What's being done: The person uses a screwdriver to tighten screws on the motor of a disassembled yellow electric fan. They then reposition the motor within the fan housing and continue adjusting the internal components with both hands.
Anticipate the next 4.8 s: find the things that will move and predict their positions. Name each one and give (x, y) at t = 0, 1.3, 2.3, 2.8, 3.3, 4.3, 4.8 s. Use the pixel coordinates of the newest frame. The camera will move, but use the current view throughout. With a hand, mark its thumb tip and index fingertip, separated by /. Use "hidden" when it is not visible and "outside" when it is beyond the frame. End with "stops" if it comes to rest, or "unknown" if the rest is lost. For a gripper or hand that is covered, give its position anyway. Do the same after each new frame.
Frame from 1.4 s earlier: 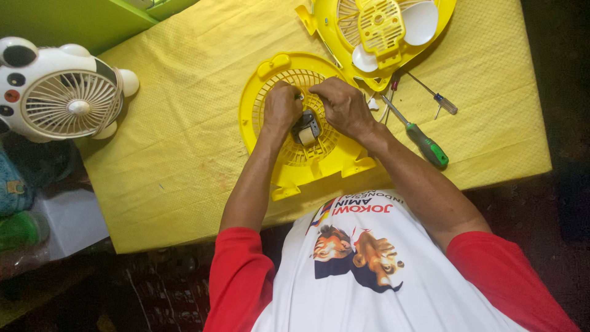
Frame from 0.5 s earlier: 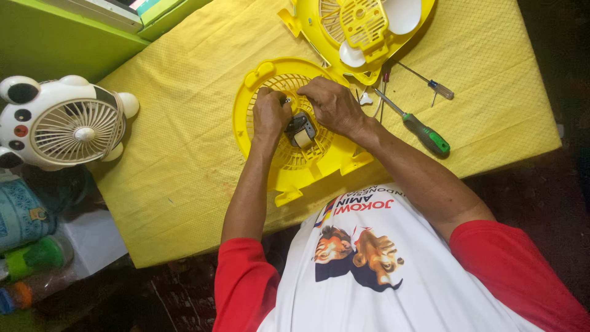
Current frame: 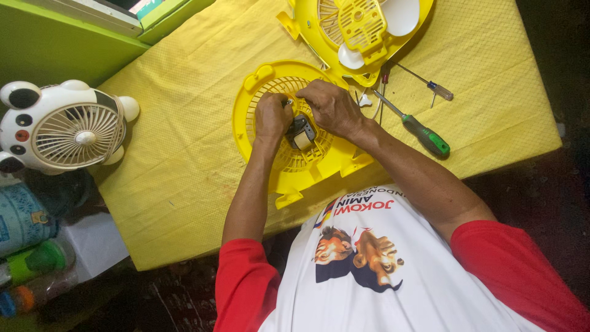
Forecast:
left hand: (288, 105)/(286, 97) (288, 104)/(285, 97) (286, 103)/(285, 97) (283, 103)/(285, 97) (281, 100)/(281, 95) (401, 125)/(402, 112) (409, 140)/(403, 123)
right hand: (312, 97)/(301, 92) (312, 97)/(301, 91) (309, 96)/(299, 92) (307, 95)/(298, 89) (345, 75)/(337, 67) (426, 104)/(426, 99) (440, 112)/(439, 106)

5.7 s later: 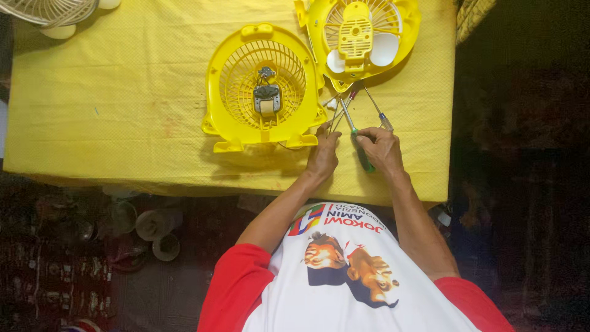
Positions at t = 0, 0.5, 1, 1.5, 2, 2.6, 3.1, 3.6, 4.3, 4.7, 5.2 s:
small thin dark-handled screwdriver: (333, 122) (358, 130) (357, 120) (323, 55) (280, 35) (274, 34) stops
small round metal switch with wires: (266, 73) (266, 73) (266, 73) (266, 73) (268, 62) (272, 59) stops
left hand: (334, 144)/(339, 133) (355, 138)/(358, 125) (354, 121)/(363, 108) (248, 64)/(252, 51) (256, 55)/(262, 53) (262, 59)/(265, 58) stops
right hand: (359, 136)/(359, 132) (366, 132)/(363, 129) (358, 127)/(357, 109) (329, 62)/(334, 47) (288, 40)/(294, 18) (285, 40)/(289, 18) (286, 44)/(290, 23) stops

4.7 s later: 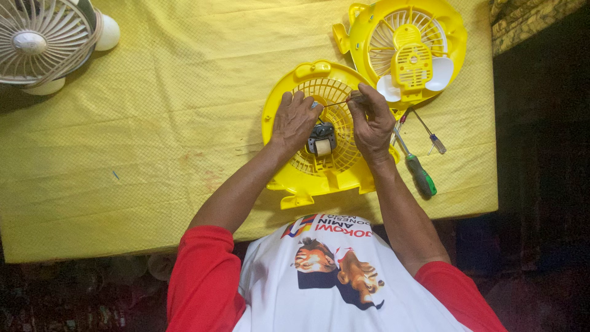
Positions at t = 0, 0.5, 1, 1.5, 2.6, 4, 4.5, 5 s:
small thin dark-handled screwdriver: (346, 101) (345, 102) (335, 100) (330, 100) (330, 98) (331, 96) stops
left hand: (312, 115)/(315, 112) (312, 114)/(316, 110) (310, 112)/(315, 105) (311, 113)/(313, 112) (311, 113)/(314, 112) (310, 112)/(313, 109) (309, 112)/(315, 109) (295, 108)/(296, 96)
right hand: (349, 105)/(360, 86) (349, 104)/(359, 87) (337, 100)/(342, 79) (332, 100)/(334, 76) (334, 97)/(332, 75) (332, 97)/(333, 72) (333, 95)/(335, 74) (335, 95)/(338, 75)

